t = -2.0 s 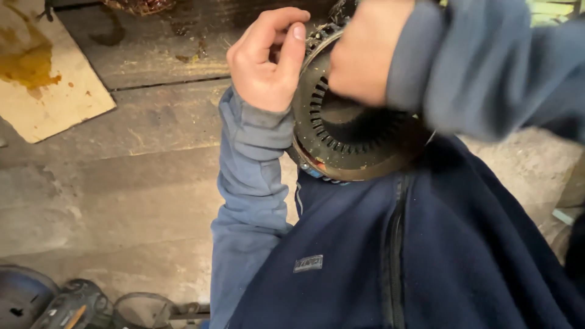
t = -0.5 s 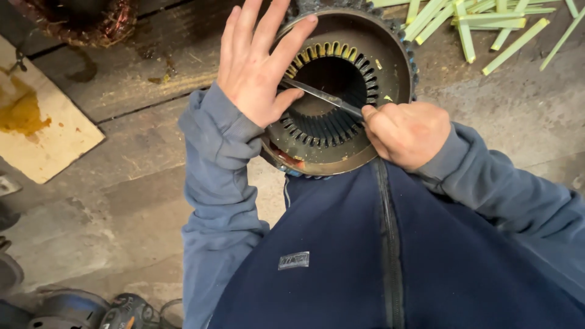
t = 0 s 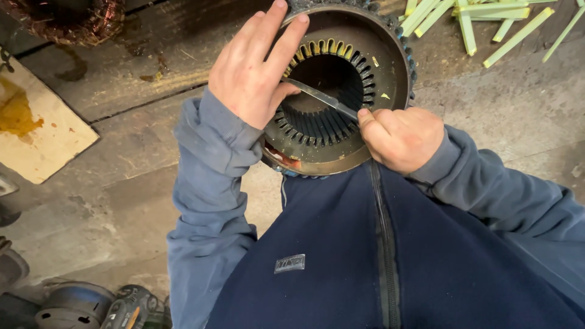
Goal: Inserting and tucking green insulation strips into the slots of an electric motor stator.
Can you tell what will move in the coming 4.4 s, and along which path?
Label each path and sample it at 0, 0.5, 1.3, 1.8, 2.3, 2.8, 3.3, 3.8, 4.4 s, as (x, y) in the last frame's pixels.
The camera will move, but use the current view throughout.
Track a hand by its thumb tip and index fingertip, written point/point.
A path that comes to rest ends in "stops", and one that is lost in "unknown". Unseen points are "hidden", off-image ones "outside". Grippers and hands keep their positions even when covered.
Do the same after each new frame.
knife with dark grey handle: (335, 102) (337, 102) (334, 102) (316, 95) (332, 102) (349, 111) (367, 120) (442, 92) (480, 89)
green insulation strip: hidden hidden hidden hidden hidden (298, 75) (298, 75) (302, 49) hidden
left hand: (292, 90)/(299, 21) (289, 91)/(305, 19) (290, 86)/(298, 23) (273, 66)/(285, 26) (271, 66)/(293, 24) (270, 56)/(293, 17) (254, 36)/(267, 6) (274, 76)/(275, 46) (529, 23)/outside
right hand: (364, 124)/(363, 117) (362, 118)/(370, 122) (350, 118)/(367, 120) (347, 119)/(329, 87) (319, 103)/(318, 88) (318, 89)/(324, 88) (381, 142)/(381, 122) (476, 106)/(483, 95) (495, 90)/(499, 78)

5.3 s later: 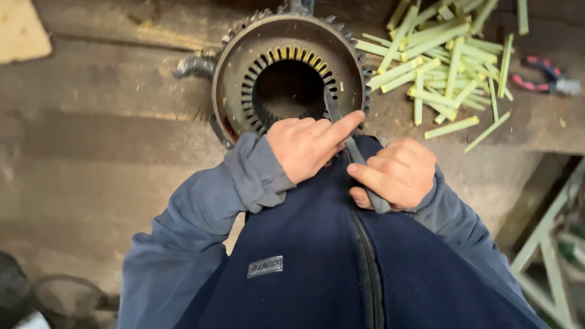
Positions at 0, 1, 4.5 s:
knife with dark grey handle: (347, 142) (341, 131) (272, 120)
left hand: (339, 148)/(359, 115) (312, 138)/(332, 99) (242, 78)/(243, 76)
right hand: (347, 184)/(352, 168) (363, 162)/(357, 147) (254, 103)/(281, 103)

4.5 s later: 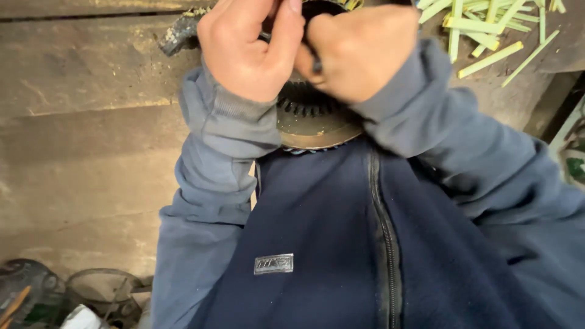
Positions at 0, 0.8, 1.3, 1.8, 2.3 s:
knife with dark grey handle: (315, 64) (329, 69) hidden hidden hidden
left hand: outside (305, 9)/(296, 25) (348, 73)/(328, 40) (341, 41)/(330, 40) (347, 50)/(339, 51)
right hand: (295, 39)/(329, 41) (314, 53)/(330, 47) (342, 65)/(355, 50) (391, 128)/(396, 123) (398, 126)/(400, 118)

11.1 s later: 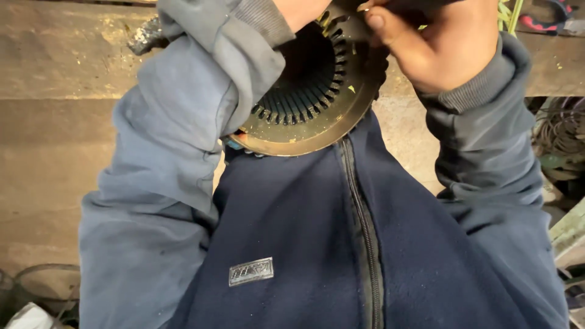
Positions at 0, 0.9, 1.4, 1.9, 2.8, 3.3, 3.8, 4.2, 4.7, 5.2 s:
knife with dark grey handle: (388, 5) (500, 27) (549, 37) outside (391, 80) (385, 83) (387, 76) (398, 34) hidden hidden
green insulation strip: hidden (350, 23) (417, 27) hidden hidden hidden hidden hidden hidden hidden

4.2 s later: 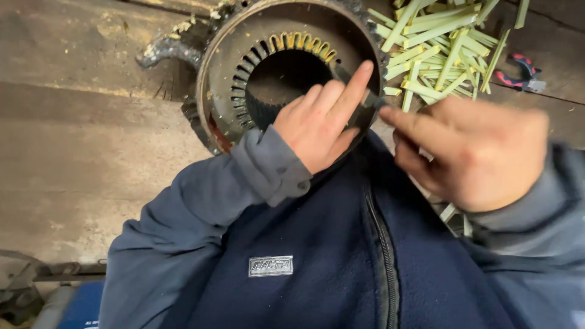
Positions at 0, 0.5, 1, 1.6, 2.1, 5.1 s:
left hand: (349, 135)/(364, 65) (221, 76)/(216, 48) (201, 65)/(207, 49) (209, 71)/(217, 61) (215, 74)/(225, 66) (322, 42)/(317, 25)
right hand: (400, 143)/(386, 112) (339, 113)/(342, 105) (302, 101)/(314, 96) (311, 98)/(323, 94) (322, 92)/(330, 84) (458, 49)/(457, 38)

